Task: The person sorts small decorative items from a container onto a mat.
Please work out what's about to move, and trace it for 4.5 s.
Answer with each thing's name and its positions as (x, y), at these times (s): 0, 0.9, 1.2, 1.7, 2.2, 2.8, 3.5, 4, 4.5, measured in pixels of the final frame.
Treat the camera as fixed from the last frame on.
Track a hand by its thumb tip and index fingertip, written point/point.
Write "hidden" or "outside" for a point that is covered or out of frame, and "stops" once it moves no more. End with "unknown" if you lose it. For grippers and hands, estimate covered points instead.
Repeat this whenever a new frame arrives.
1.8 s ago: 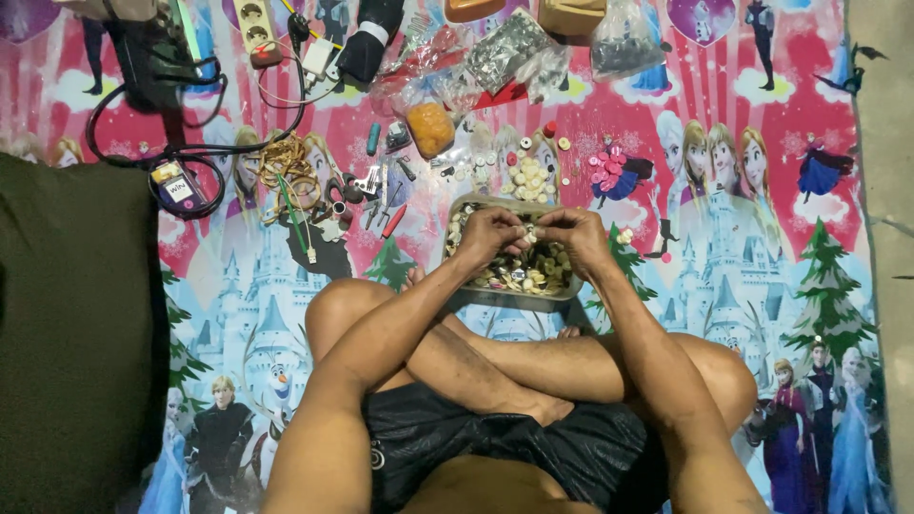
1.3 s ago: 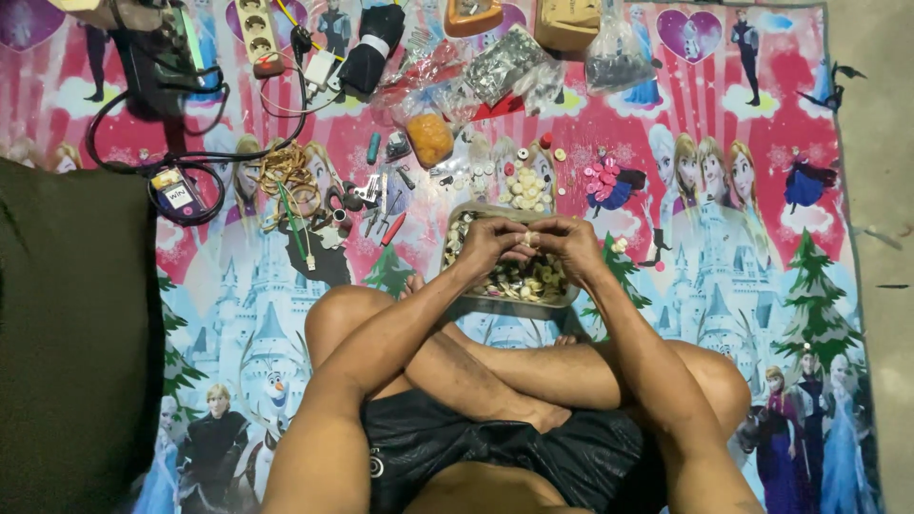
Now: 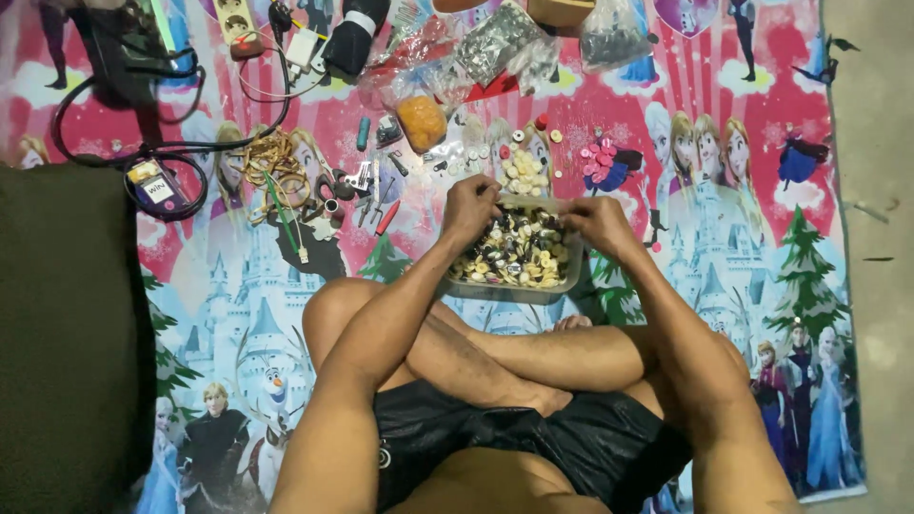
left hand: (495, 189)/(501, 189) (521, 243)/(521, 242) (520, 240)/(520, 239) (518, 233)/(520, 233) (521, 241)/(528, 238) (525, 244)/(527, 238) (528, 235)/(524, 231) (505, 217)/(507, 209) (505, 216)/(507, 210)
right hand: (561, 225)/(556, 217) (549, 255)/(550, 258) (544, 253)/(546, 258) (527, 254)/(531, 252) (538, 249)/(534, 233) (535, 239)/(533, 232) (529, 244)/(532, 228) (521, 256)/(522, 248) (543, 231)/(542, 222)

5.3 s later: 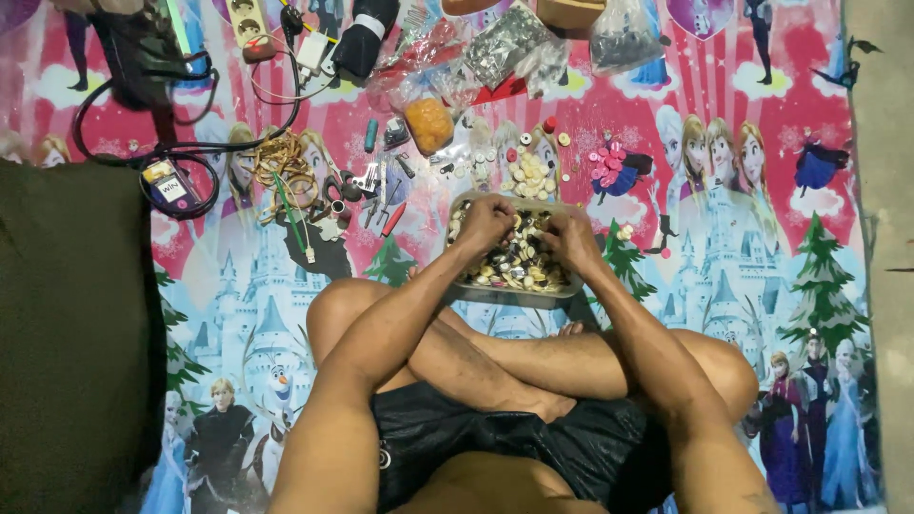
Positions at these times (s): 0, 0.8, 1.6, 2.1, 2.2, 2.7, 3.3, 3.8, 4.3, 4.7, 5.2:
left hand: (513, 220)/(516, 217) (495, 160)/(494, 160) (499, 154)/(503, 153) (533, 150)/(536, 152) (522, 151)/(526, 152) (516, 174)/(520, 178) (523, 242)/(524, 239) (529, 234)/(530, 225) (535, 221)/(545, 215) (533, 225)/(547, 221) (527, 224)/(538, 219)
right hand: (535, 241)/(541, 235) (536, 170)/(536, 165) (540, 161)/(540, 155) (569, 146)/(574, 144) (576, 141)/(578, 139) (596, 159)/(595, 155) (573, 250)/(570, 242) (551, 243)/(548, 235) (547, 227)/(548, 223) (566, 222)/(557, 216) (530, 234)/(544, 228)

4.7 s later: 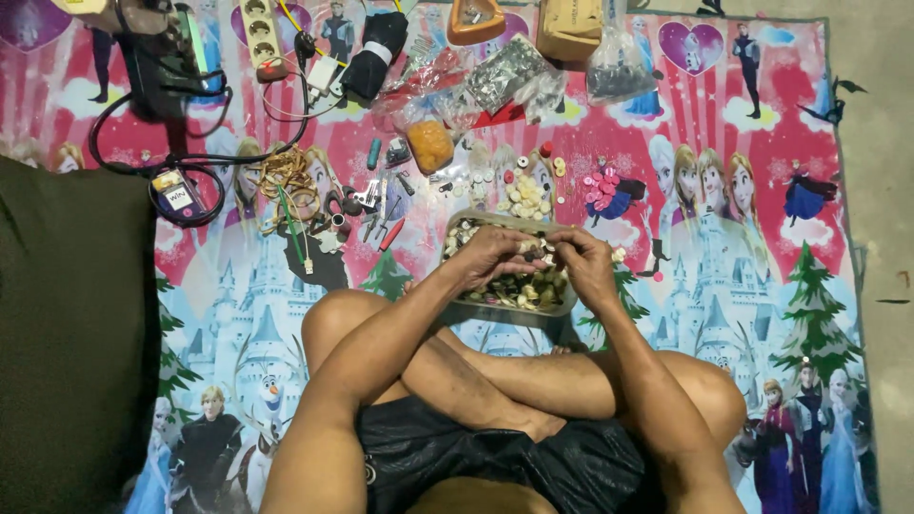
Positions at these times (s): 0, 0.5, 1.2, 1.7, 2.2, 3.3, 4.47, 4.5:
left hand: (527, 246)/(541, 242) (521, 244)/(532, 240) (518, 245)/(531, 243) (522, 245)/(534, 241) (529, 248)/(538, 239) (518, 250)/(530, 251) (508, 236)/(514, 224) (508, 236)/(514, 225)
right hand: (559, 243)/(551, 238) (524, 254)/(537, 248) (552, 251)/(549, 257) (548, 257)/(553, 245) (545, 251)/(547, 244) (523, 263)/(523, 255) (523, 203)/(522, 197) (523, 203)/(522, 197)

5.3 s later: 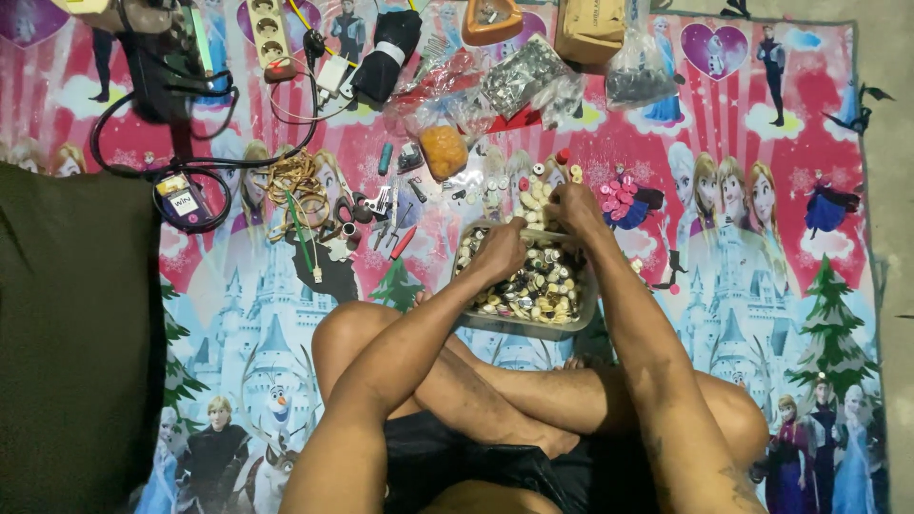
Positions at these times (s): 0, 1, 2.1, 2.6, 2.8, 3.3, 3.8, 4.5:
right hand: (546, 215)/(548, 208) (558, 203)/(557, 196) (593, 169)/(593, 165) (587, 179)/(586, 179) (598, 192)/(597, 198) (573, 209)/(570, 202) (562, 204)/(563, 197) (534, 158)/(537, 149)

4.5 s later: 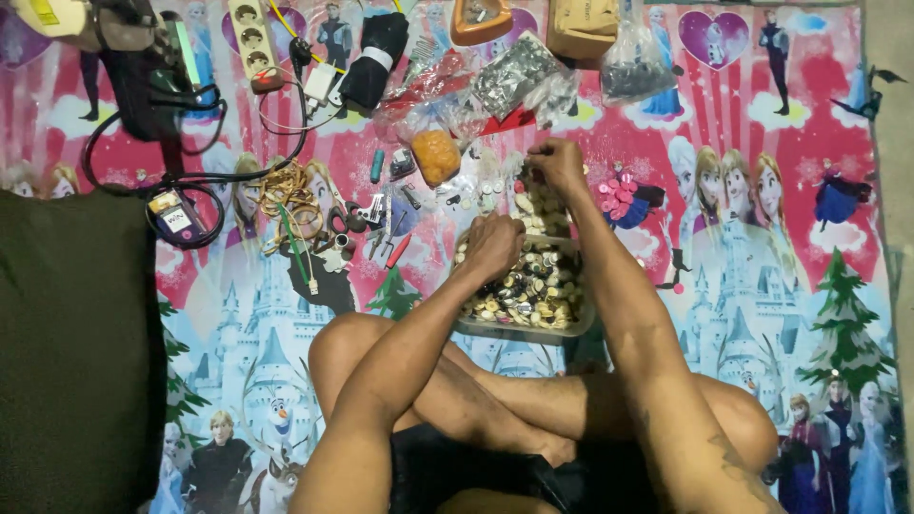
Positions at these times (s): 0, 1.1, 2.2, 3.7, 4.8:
left hand: (522, 241)/(521, 240) (456, 195)/(455, 193) (498, 161)/(503, 151) (520, 301)/(526, 298) (537, 280)/(534, 276)
right hand: (530, 160)/(532, 151) (530, 221)/(529, 217) (516, 155)/(511, 146) (537, 293)/(534, 290) (544, 284)/(538, 274)

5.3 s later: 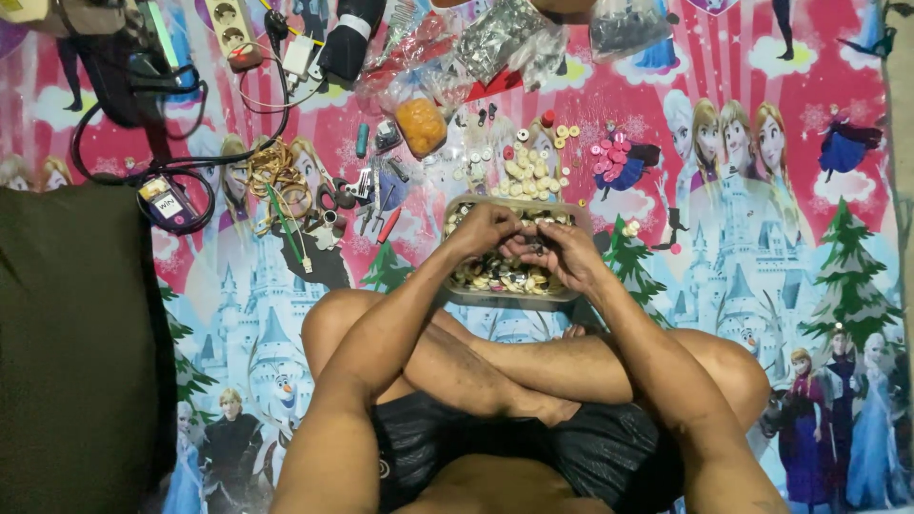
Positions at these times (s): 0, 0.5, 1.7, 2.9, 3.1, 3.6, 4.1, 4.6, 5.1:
bunch of black buttons: (534, 247) (543, 245) (525, 244) (516, 146) (508, 135) (493, 111) (490, 120) stops
left hand: (520, 222)/(522, 229) (499, 216)/(496, 218) (522, 230)/(527, 232) (483, 129)/(493, 122) (480, 115)/(489, 110) (486, 114)/(498, 103) (497, 154)/(507, 150) (487, 226)/(491, 224) (493, 229)/(498, 226)
right hand: (537, 225)/(525, 231) (538, 229)/(533, 225) (535, 242)/(529, 225) (524, 136)/(519, 121) (501, 115)/(498, 97) (503, 104)/(488, 94) (536, 155)/(529, 146) (519, 222)/(517, 213) (507, 231)/(508, 221)

